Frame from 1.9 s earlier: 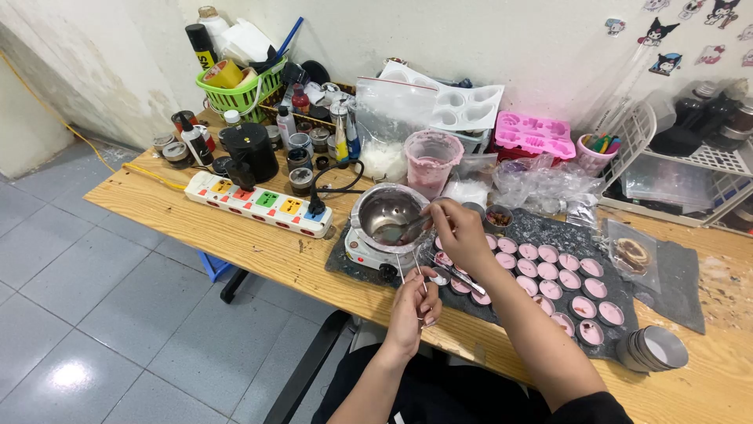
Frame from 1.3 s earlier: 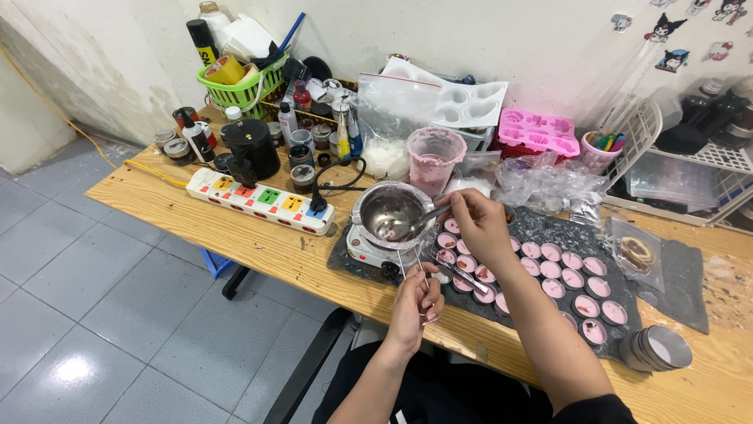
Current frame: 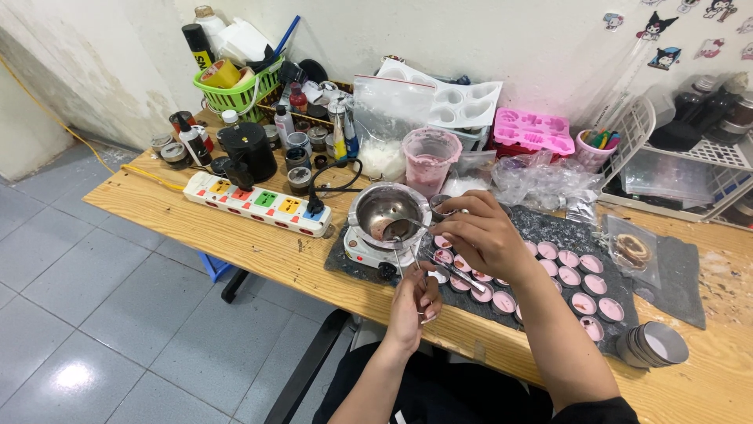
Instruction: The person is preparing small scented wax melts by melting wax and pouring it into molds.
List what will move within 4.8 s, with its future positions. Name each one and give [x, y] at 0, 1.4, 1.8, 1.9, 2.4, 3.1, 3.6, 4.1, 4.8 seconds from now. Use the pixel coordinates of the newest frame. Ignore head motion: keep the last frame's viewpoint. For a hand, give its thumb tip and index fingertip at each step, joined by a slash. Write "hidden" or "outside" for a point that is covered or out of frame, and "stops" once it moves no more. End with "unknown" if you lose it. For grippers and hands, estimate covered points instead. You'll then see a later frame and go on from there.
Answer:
metal tweezers: [461, 277] [461, 277] [461, 277] [461, 277] [461, 277] [461, 277] [461, 277] [455, 266] [440, 298]
left hand: [417, 271]/[434, 272] [419, 270]/[434, 271] [418, 271]/[435, 272] [418, 271]/[435, 272] [418, 269]/[435, 272] [418, 268]/[434, 269] [398, 265]/[419, 268] [383, 261]/[409, 262] [389, 264]/[414, 263]
right hand: [441, 238]/[436, 229] [441, 243]/[437, 233] [441, 245]/[437, 235] [439, 246]/[435, 236] [454, 192]/[442, 200] [458, 193]/[450, 198] [434, 213]/[429, 206] [459, 276]/[465, 267] [449, 304]/[449, 296]

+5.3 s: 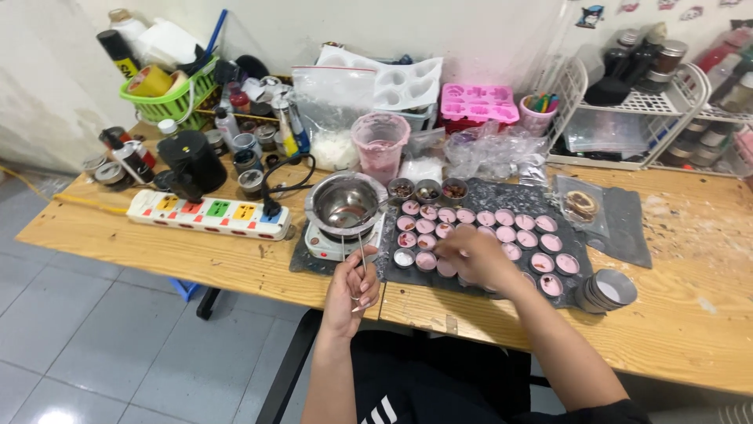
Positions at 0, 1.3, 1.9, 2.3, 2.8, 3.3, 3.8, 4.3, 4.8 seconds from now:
metal tweezers: [441, 247] [482, 178] [433, 221] [430, 221] [410, 193] [365, 204] [413, 229] [412, 245] [406, 253]
tealight tin of pink wax: [407, 239] [407, 239] [407, 239] [402, 234] [380, 188] [339, 212] stops
left hand: [353, 256]/[377, 252] [375, 256]/[397, 256] [380, 265]/[400, 267] [378, 263]/[400, 265] [379, 261]/[399, 257] [375, 258]/[394, 254] stops
right hand: [443, 256]/[438, 253] [476, 183]/[477, 175] [421, 225]/[428, 217] [423, 222]/[431, 212] [411, 189]/[421, 183] [376, 204]/[380, 194] [415, 234]/[421, 224] [408, 248]/[416, 243] [397, 218]/[401, 202]

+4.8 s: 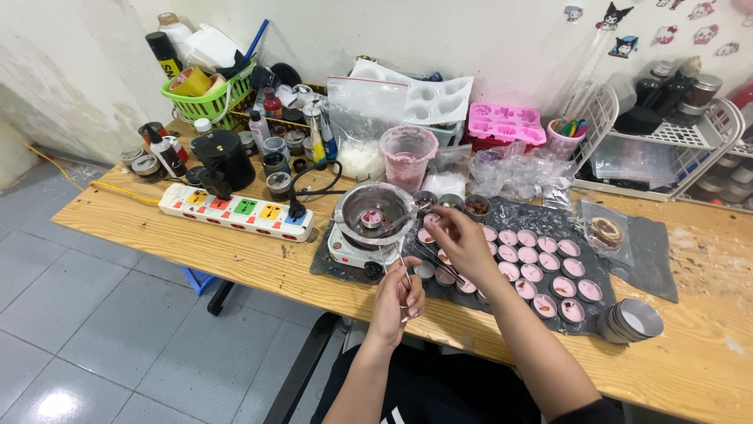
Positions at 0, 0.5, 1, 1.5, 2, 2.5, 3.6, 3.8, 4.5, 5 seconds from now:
metal spoon: [404, 218] [399, 203] [382, 207] [391, 201] [388, 208] [384, 203] [373, 216] [383, 208] [372, 217] [376, 215]
right hand: [427, 228]/[431, 214] [411, 186]/[410, 181] [395, 212]/[391, 204] [402, 206]/[401, 196] [398, 205]/[396, 197] [401, 212]/[397, 203] [398, 227]/[384, 215] [397, 219]/[393, 208] [399, 229]/[385, 217] [391, 220]/[388, 212]

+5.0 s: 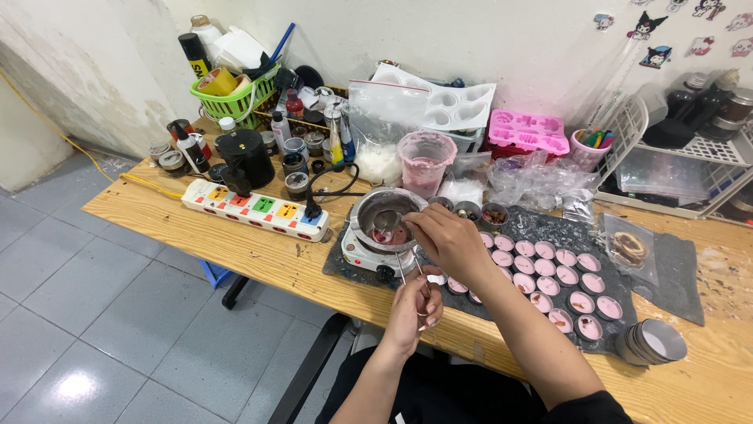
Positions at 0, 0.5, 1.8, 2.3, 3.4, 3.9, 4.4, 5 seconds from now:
tealight tin of pink wax: [381, 234] [388, 229] [386, 233] [385, 233] [399, 231] [396, 230] [391, 228] [384, 239]

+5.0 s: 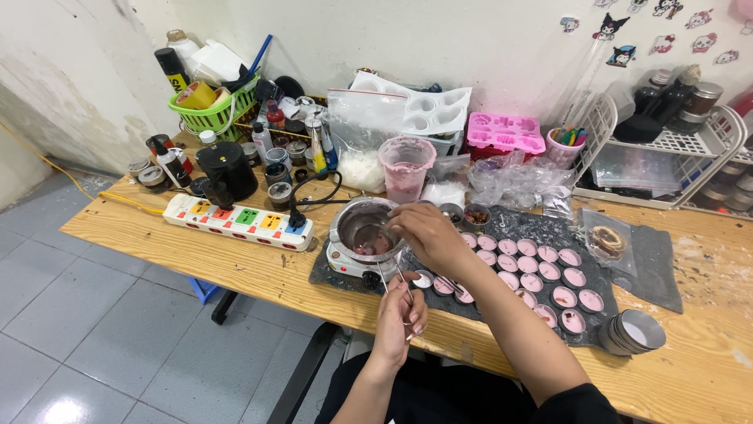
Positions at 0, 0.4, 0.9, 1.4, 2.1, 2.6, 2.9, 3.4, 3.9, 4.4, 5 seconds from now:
metal spoon: [379, 231] [374, 227] [377, 224] [380, 237] [382, 222] [378, 229] [378, 221] [385, 214] [381, 223] [377, 226] [391, 235]
right hand: [397, 231]/[391, 226] [391, 238]/[385, 227] [399, 238]/[389, 224] [398, 243]/[389, 234] [400, 236]/[391, 226] [400, 236]/[388, 227] [401, 236]/[391, 226] [408, 227]/[398, 218] [402, 238]/[393, 228] [391, 237]/[387, 228] [409, 256]/[399, 244]

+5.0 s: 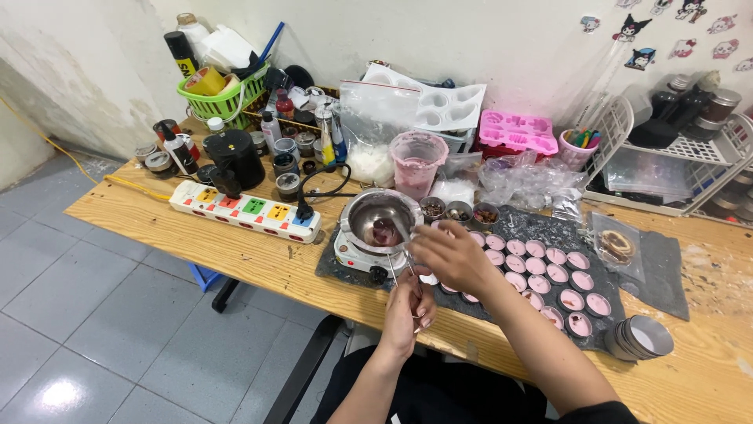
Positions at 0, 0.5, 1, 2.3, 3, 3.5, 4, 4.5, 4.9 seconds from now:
metal spoon: [401, 231] [407, 227] [384, 230] [407, 216] [400, 226] stops
metal tweezers: [452, 277] [452, 277] [452, 277] [452, 277] [452, 277] [437, 263] [432, 213] [394, 225] [416, 235]
right hand: [417, 253]/[408, 240] [434, 240]/[428, 234] [409, 251]/[395, 232] [434, 233]/[428, 222] [423, 252]/[417, 218] [439, 277]/[451, 269] [450, 216]/[455, 208] [406, 231]/[413, 228] [432, 244]/[435, 241]

